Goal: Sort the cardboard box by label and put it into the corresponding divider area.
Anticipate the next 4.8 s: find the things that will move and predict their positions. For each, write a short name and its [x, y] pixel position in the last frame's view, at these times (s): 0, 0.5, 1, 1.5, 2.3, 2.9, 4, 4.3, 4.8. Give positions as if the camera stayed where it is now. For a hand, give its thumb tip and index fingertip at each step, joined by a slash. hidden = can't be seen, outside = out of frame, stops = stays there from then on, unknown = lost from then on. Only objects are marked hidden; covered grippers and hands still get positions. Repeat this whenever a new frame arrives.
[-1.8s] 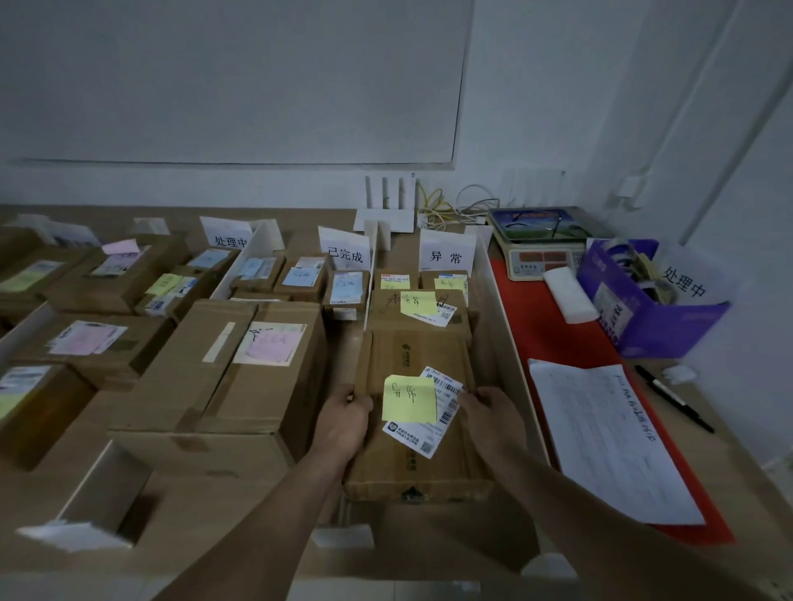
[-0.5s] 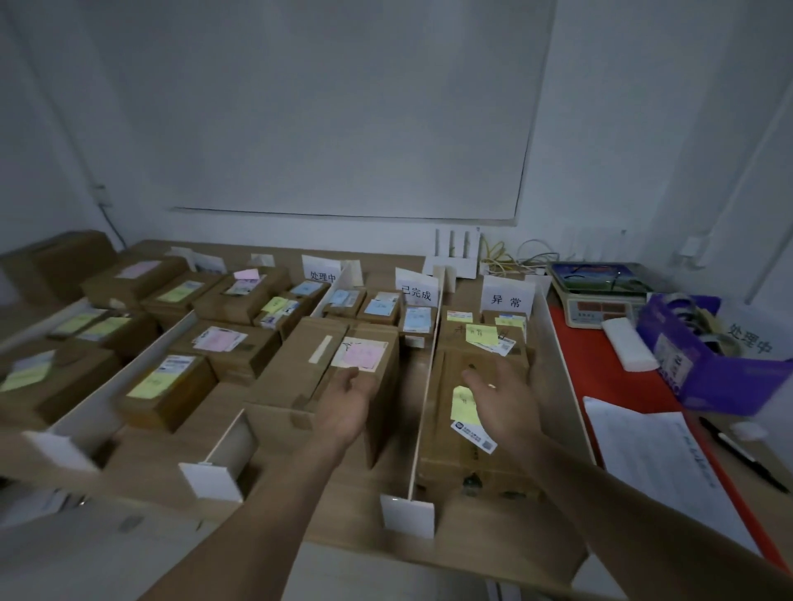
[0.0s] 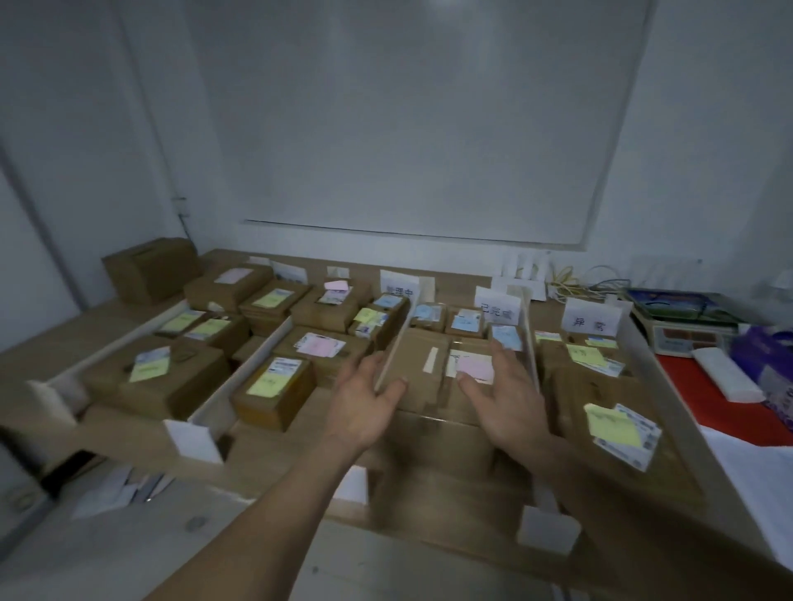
cardboard box with pink note and black 5 mark: [152, 270] [152, 270] [152, 270] [152, 270] [152, 270] [152, 270] [137, 269] [110, 282] [110, 299]
left hand: [402, 372]/[383, 346] [205, 350]/[197, 333] [82, 304]/[70, 299] outside outside [59, 246]/[64, 251] [86, 253]/[90, 252] [55, 265]/[67, 266] [50, 295]/[55, 304]
right hand: [459, 370]/[494, 335] [256, 339]/[294, 302] [140, 294]/[172, 264] [29, 282]/[71, 261] [19, 254]/[56, 242] [77, 245]/[108, 240] [96, 256]/[99, 264] [89, 271]/[101, 288] [87, 277]/[100, 295]

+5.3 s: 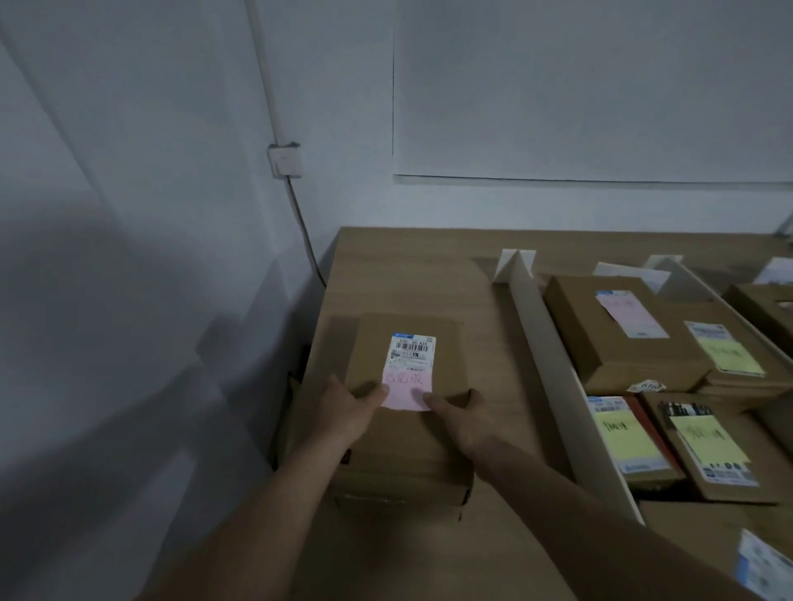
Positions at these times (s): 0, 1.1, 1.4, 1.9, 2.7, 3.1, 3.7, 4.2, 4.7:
cardboard box with pink note and black 5 mark: [404, 403] [554, 340] outside outside outside outside outside outside outside
left hand: [386, 385]/[352, 379] [569, 366]/[536, 321] outside unknown
right hand: [417, 389]/[452, 393] [676, 358]/[672, 339] outside unknown

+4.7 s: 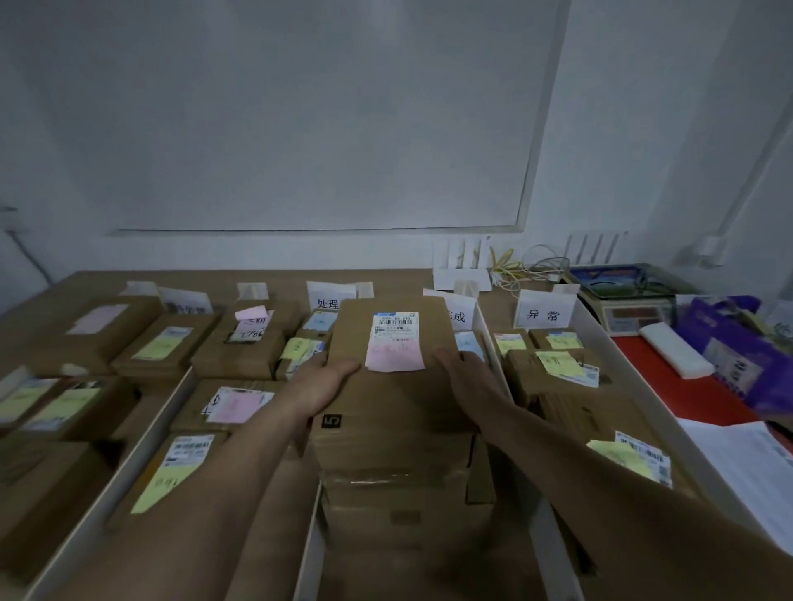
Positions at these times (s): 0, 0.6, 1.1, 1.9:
left hand: [360, 358]/[355, 360] [364, 351]/[350, 342] [372, 343]/[344, 335] [406, 338]/[376, 302]
right hand: [432, 344]/[431, 349] [436, 350]/[448, 354] [441, 352]/[451, 348] [474, 344]/[491, 320]

